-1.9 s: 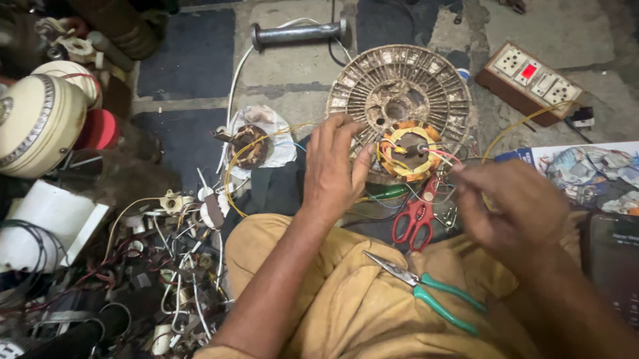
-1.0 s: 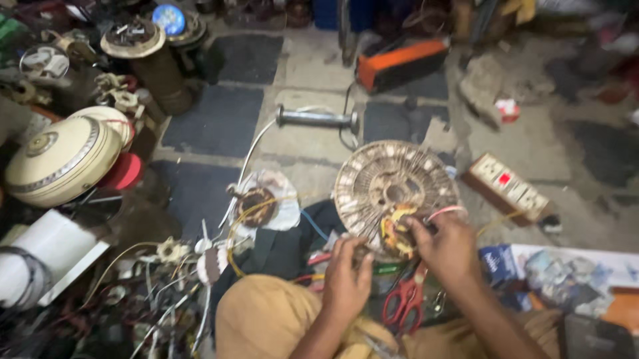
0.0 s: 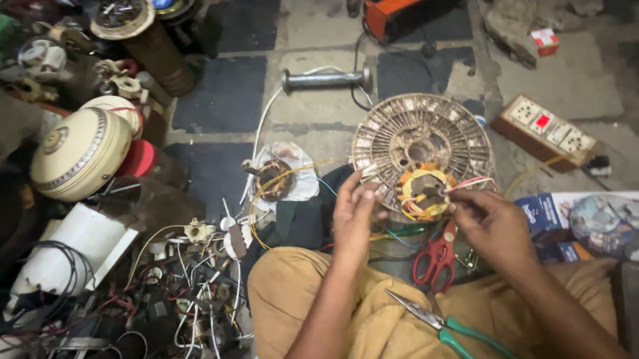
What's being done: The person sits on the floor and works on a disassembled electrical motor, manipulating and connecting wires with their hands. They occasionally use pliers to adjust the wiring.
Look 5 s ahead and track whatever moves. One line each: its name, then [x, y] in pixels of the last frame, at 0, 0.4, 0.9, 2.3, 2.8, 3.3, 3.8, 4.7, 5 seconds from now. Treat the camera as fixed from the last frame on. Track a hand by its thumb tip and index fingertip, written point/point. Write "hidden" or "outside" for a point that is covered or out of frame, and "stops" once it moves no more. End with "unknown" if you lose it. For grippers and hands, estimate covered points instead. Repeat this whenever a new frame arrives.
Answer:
left hand: [369, 190]/[362, 171] [417, 201]/[418, 188] [425, 209]/[423, 193] [427, 205]/[422, 192] [415, 200]/[414, 195] [420, 206]/[415, 198] [422, 202]/[415, 197] [410, 211]/[418, 195] [417, 211]/[417, 194]
right hand: [453, 209]/[454, 195] [446, 216]/[445, 199] [435, 212]/[432, 203] [429, 221]/[435, 215] [455, 208]/[458, 199] [464, 188]/[467, 200] [453, 180]/[461, 191] [452, 208]/[446, 202] [438, 212]/[441, 200]

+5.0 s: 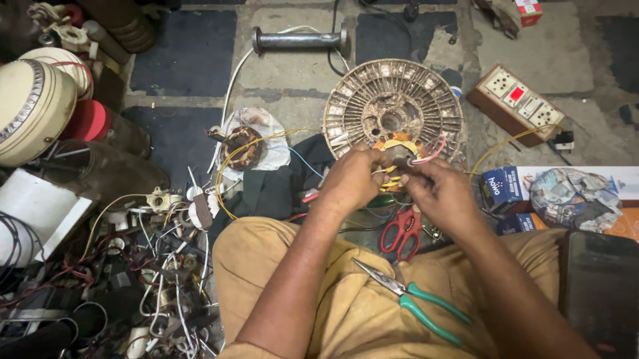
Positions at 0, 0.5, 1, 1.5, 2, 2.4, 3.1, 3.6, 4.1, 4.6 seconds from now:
left hand: [387, 178]/[387, 161] [390, 181]/[387, 164] [383, 174]/[389, 159] [363, 172]/[365, 169] [376, 181]/[377, 173] [369, 178]/[370, 169] [375, 164]/[373, 166] [387, 173]/[385, 163] [381, 168]/[378, 161] [375, 169]/[375, 164]
right hand: [406, 180]/[411, 168] [406, 186]/[410, 175] [409, 182]/[410, 172] [418, 172]/[420, 161] [441, 152]/[435, 158] [436, 154]/[432, 160] [472, 199]/[448, 190] [453, 162]/[439, 159] [431, 150]/[431, 148] [432, 158]/[437, 153]

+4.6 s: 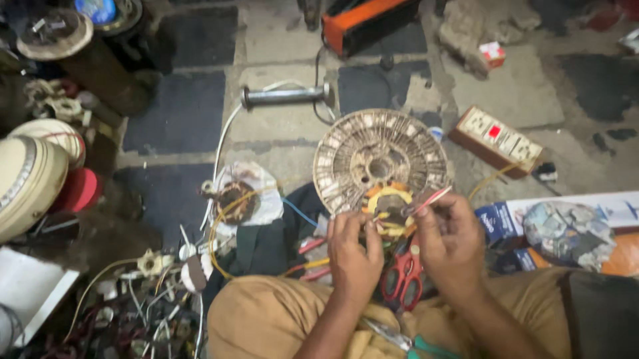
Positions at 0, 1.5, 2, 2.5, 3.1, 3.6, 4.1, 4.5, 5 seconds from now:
yellow and orange motor stator with lead wires: [388, 208] [387, 224] [381, 218] [381, 217] [380, 221] [384, 221] [391, 212] [386, 214] [385, 218]
left hand: [368, 228]/[367, 223] [370, 227]/[367, 222] [362, 226]/[360, 220] [364, 224]/[362, 220] [364, 227]/[362, 222] [363, 224]/[364, 212] [371, 228]/[361, 212] [377, 239]/[358, 219] [377, 238]/[361, 217]
right hand: [422, 216]/[426, 210] [415, 217]/[415, 216] [413, 208]/[411, 208] [413, 213]/[411, 212] [413, 212]/[413, 210] [422, 213]/[423, 210] [414, 213]/[414, 205] [412, 215]/[412, 209] [410, 215]/[411, 212]

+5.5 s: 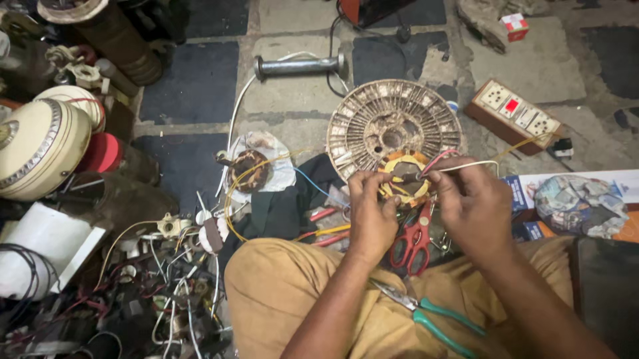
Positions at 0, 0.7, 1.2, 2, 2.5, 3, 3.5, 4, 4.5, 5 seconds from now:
yellow and orange motor stator with lead wires: [405, 177] [406, 172] [402, 173] [410, 175] [419, 178] [424, 181] [421, 181] [418, 181] stops
left hand: [395, 199]/[386, 175] [397, 195]/[377, 176] [395, 194]/[380, 176] [400, 197]/[391, 174] [407, 202]/[401, 177] [407, 205]/[403, 178] [386, 181]/[385, 171] [387, 182]/[388, 175] [390, 184]/[391, 181] [393, 191]/[399, 182]
right hand: [437, 171]/[438, 167] [431, 167]/[435, 160] [431, 171]/[434, 163] [431, 175]/[430, 167] [449, 161]/[445, 155] [448, 216]/[447, 202] [440, 208]/[439, 191] [445, 181]/[433, 170] [441, 176]/[437, 177] [455, 171]/[453, 169]

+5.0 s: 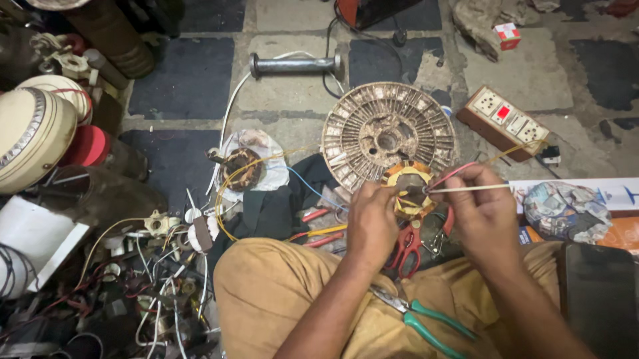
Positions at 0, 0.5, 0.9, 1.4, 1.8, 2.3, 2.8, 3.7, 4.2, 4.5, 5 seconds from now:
yellow and orange motor stator with lead wires: [409, 189] [410, 190] [410, 191] [409, 195] [410, 195] [412, 195] [409, 190] [394, 182] stops
left hand: [390, 199]/[395, 190] [392, 213]/[386, 196] [392, 214]/[386, 196] [385, 200]/[381, 185] [398, 199]/[390, 183] [393, 196]/[389, 190] [352, 193]/[359, 181] [380, 211]/[383, 195] [388, 209]/[388, 196] stops
right hand: [451, 181]/[448, 179] [458, 180]/[456, 181] [471, 182]/[461, 181] [419, 200]/[417, 184] [412, 202]/[415, 189] [412, 200]/[415, 192] [414, 194]/[415, 183] [412, 204]/[410, 193] [406, 207]/[409, 193] [404, 208]/[404, 193] [394, 213]/[405, 192]

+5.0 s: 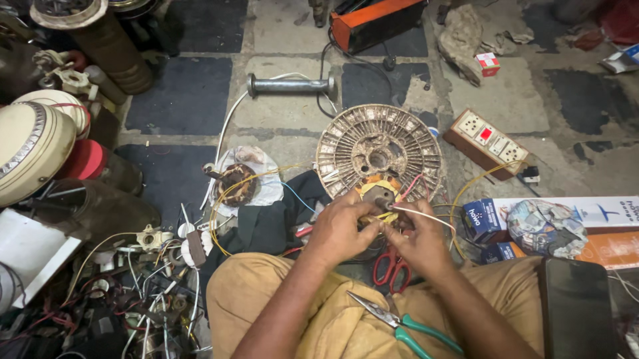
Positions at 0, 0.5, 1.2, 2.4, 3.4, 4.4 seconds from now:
yellow and orange motor stator with lead wires: [378, 200] [380, 202] [377, 198] [384, 201] [382, 200] [398, 194]
left hand: [375, 223]/[375, 210] [373, 218]/[371, 213] [375, 218]/[377, 212] [373, 214]/[375, 206] [381, 219]/[377, 211] [392, 217]/[404, 206]
right hand: [382, 227]/[391, 207] [385, 229]/[395, 208] [381, 231]/[388, 208] [390, 227]/[393, 210] [387, 226]/[389, 219] [412, 216]/[408, 209]

